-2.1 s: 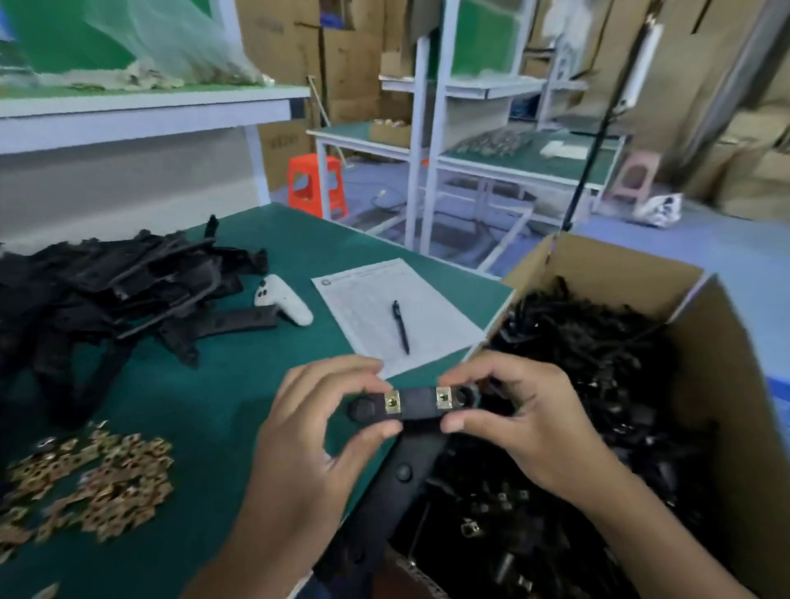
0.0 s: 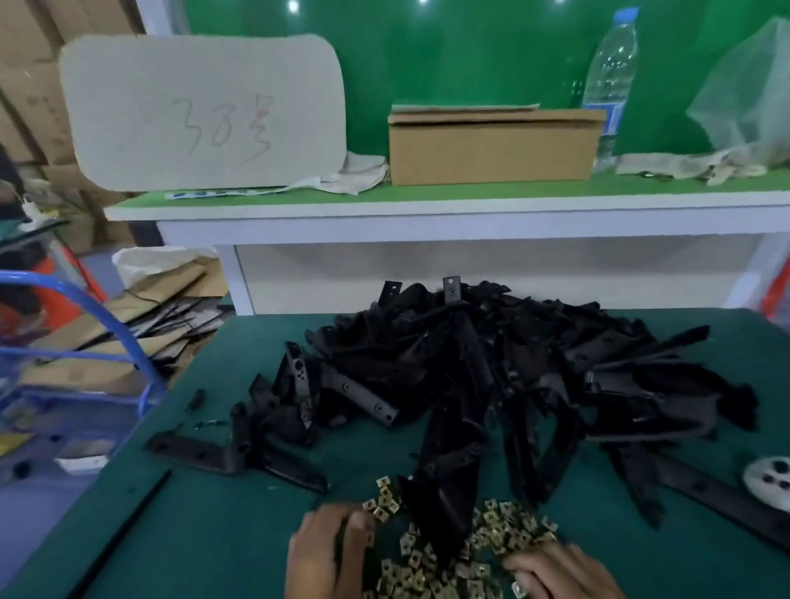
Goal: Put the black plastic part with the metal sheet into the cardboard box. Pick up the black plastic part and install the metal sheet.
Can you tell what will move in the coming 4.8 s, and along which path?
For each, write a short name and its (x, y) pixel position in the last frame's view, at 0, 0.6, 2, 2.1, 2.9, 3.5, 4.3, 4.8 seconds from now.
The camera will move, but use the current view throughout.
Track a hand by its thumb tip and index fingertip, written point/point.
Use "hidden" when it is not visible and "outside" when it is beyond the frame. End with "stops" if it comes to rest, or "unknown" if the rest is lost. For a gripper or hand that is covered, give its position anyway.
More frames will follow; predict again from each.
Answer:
black plastic bracket: (441, 500) (441, 500) (452, 583) outside outside outside outside outside
brass metal clip: hidden hidden (525, 578) (522, 575) (534, 598) outside outside (486, 596)

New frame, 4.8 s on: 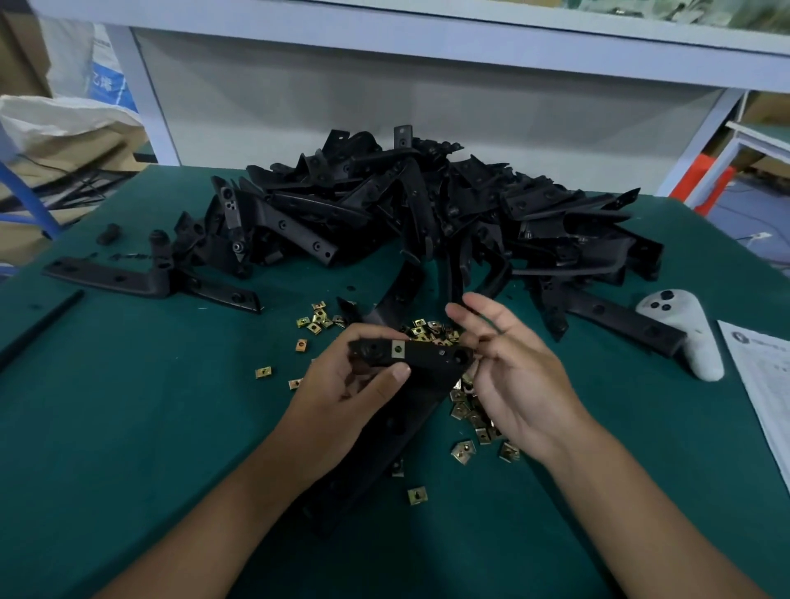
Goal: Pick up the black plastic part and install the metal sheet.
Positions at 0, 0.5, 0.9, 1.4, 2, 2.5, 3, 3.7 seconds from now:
brass metal clip: (399, 350) (397, 354) (399, 355) (401, 358) (406, 365) (405, 363) (404, 364) (393, 351)
brass metal clip: hidden (451, 329) (458, 330) (449, 337) (444, 351) (448, 352) (445, 355) (437, 358)
left hand: (406, 366)/(409, 344) (415, 373)/(408, 348) (415, 374)/(409, 350) (416, 377)/(410, 351) (417, 385)/(412, 358) (417, 383)/(410, 354) (414, 379)/(406, 352) (408, 362)/(399, 341)
right hand: (470, 349)/(454, 301) (457, 332)/(445, 308) (459, 324)/(455, 314) (451, 338)/(451, 316) (442, 353)/(443, 330) (444, 351)/(448, 335) (443, 352)/(453, 346) (447, 354)/(441, 339)

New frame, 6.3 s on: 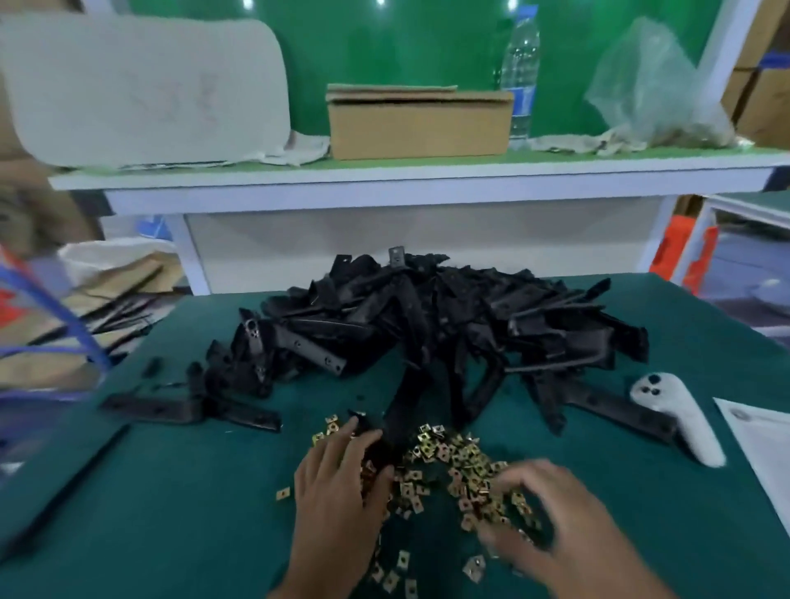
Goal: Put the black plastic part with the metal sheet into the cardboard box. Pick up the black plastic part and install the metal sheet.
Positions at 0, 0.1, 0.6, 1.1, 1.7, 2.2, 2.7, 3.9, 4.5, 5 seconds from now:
black plastic bracket: (400, 417) (400, 417) (402, 408) (326, 418) (357, 458) (404, 478) (389, 449) (410, 495) (416, 530) (433, 580)
brass metal clip: hidden hidden hidden hidden (464, 429) (446, 442) (469, 432) (464, 429) (459, 441) (440, 493)
left hand: (391, 460)/(382, 426) (397, 464)/(387, 426) (423, 431)/(394, 390) (334, 416)/(345, 405) (374, 460)/(351, 431) (407, 508)/(383, 455) (391, 483)/(387, 458) (391, 470)/(407, 483) (408, 490)/(413, 533) (447, 526)/(443, 544)
right hand: (478, 536)/(480, 486) (429, 536)/(427, 465) (443, 482)/(442, 472) (445, 452)/(433, 419) (456, 440)/(463, 443) (432, 457)/(424, 441) (461, 437)/(470, 440) (464, 426)/(452, 429) (463, 442)/(471, 444) (436, 485)/(445, 479)

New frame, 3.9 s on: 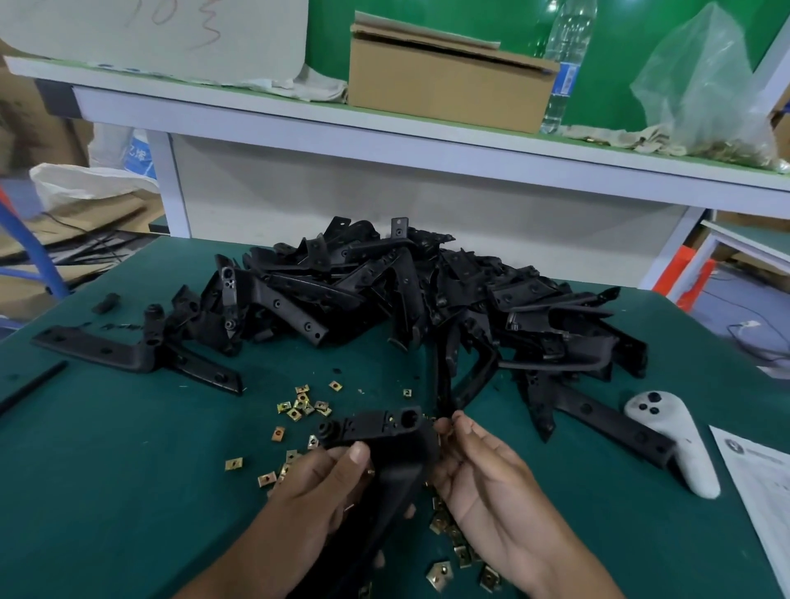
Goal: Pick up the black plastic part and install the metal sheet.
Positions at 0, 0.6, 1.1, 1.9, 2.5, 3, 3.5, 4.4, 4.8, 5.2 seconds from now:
black plastic bracket: (380, 488) (383, 532) (392, 590) (384, 596) (377, 531) (365, 511) (367, 511) (368, 529) (383, 585) (376, 578)
brass metal clip: (452, 422) (448, 435) (419, 493) (413, 510) (388, 455) (365, 440) (366, 440) (372, 456) (402, 504) (393, 488)
brass metal clip: hidden hidden hidden hidden hidden (457, 429) (453, 423) (448, 436) (425, 461) (422, 449)
left hand: (364, 457)/(378, 473) (382, 484)/(379, 533) (420, 532)/(410, 548) (412, 530)/(409, 539) (389, 484)/(392, 439) (375, 463)/(371, 436) (376, 461)/(374, 434) (379, 479)/(381, 450) (409, 524)/(436, 481) (401, 505)/(422, 465)
right hand: (452, 419)/(438, 420) (453, 436)/(460, 440) (417, 484)/(426, 476) (406, 488)/(420, 500) (458, 459)/(445, 413) (463, 426)/(448, 408) (450, 441)/(441, 410) (447, 428)/(442, 438) (423, 455)/(428, 472) (428, 460)/(414, 450)

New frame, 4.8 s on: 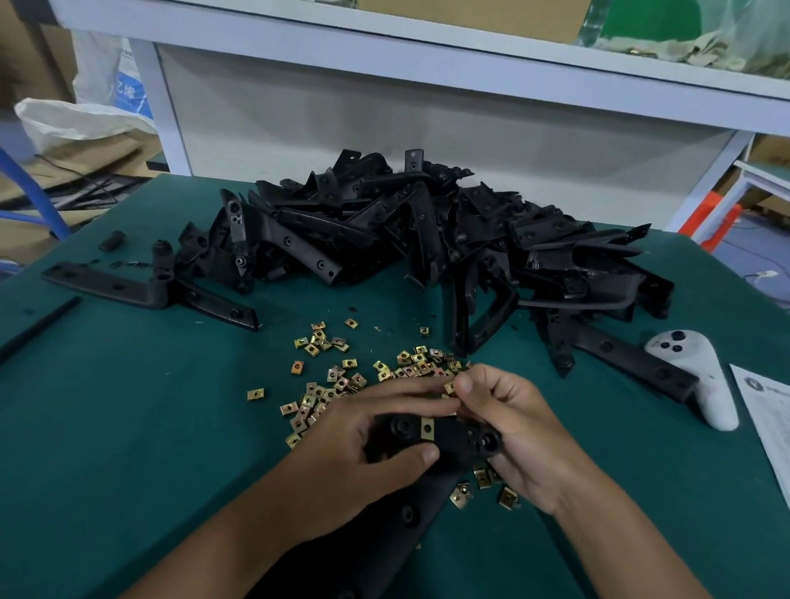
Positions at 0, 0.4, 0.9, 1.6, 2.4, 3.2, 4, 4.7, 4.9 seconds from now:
black plastic bracket: (410, 500) (403, 494) (392, 480) (393, 502) (397, 495) (406, 502) (409, 509) (405, 505) (405, 502)
brass metal clip: (427, 429) (418, 414) (405, 410) hidden hidden hidden hidden hidden hidden
brass metal clip: (451, 388) (446, 378) (447, 380) (425, 402) (423, 400) (417, 398) (423, 415) (426, 403) (427, 403)
left hand: (435, 446)/(461, 408) (426, 429)/(447, 393) (410, 423)/(422, 408) (421, 402)/(422, 418) (418, 401)/(418, 411) (412, 402)/(410, 421) (416, 413)/(406, 427) (419, 407)/(422, 403) (417, 405)/(421, 414)
right hand: (450, 381)/(453, 399) (453, 387)/(437, 379) (441, 387)/(438, 373) (426, 411)/(428, 387) (434, 392)/(422, 387) (427, 408)/(421, 377) (426, 425)/(430, 400) (430, 413)/(435, 400) (430, 405)/(436, 396)

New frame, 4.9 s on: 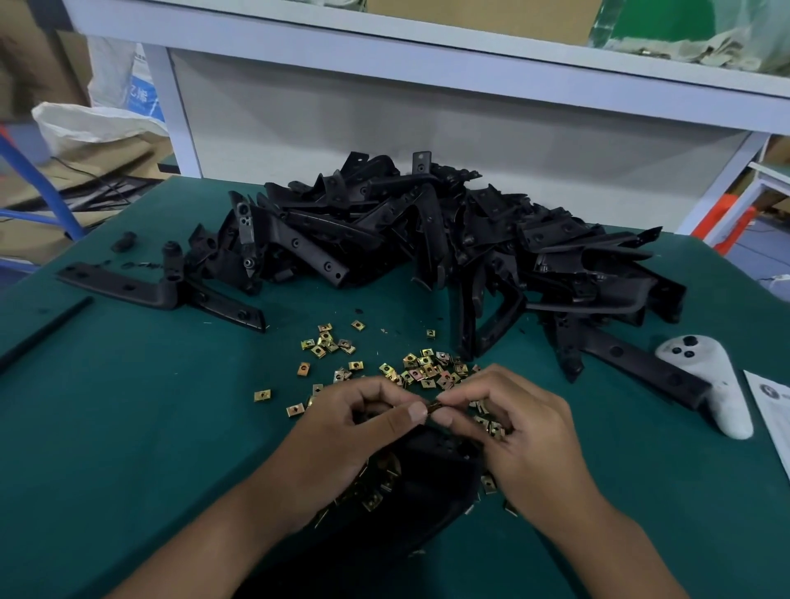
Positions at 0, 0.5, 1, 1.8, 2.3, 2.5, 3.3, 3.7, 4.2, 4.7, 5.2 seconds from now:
black plastic bracket: (410, 506) (419, 508) (420, 507) (411, 501) (413, 504) (412, 505) (409, 504) (410, 508) (408, 505) (406, 502) (398, 486)
brass metal clip: (433, 406) (430, 406) (429, 404) (431, 407) (431, 395) (432, 396) (427, 404) (429, 411) (423, 401) (442, 389) (454, 383)
left hand: (423, 409)/(427, 418) (424, 410)/(428, 430) (429, 409)/(430, 430) (419, 400)/(417, 417) (420, 406)/(424, 394) (420, 403)/(428, 395) (415, 410)/(422, 408) (420, 405)/(422, 413) (414, 414)/(417, 400) (407, 401)/(411, 402) (409, 390)/(403, 375)
right hand: (436, 409)/(442, 400) (435, 403)/(442, 402) (430, 420)/(423, 393) (440, 398)/(422, 401) (443, 391)/(428, 385) (441, 396)/(427, 388) (438, 404)/(421, 404) (437, 406)/(420, 409) (425, 412)/(421, 390) (447, 401)/(435, 388) (451, 397)/(449, 374)

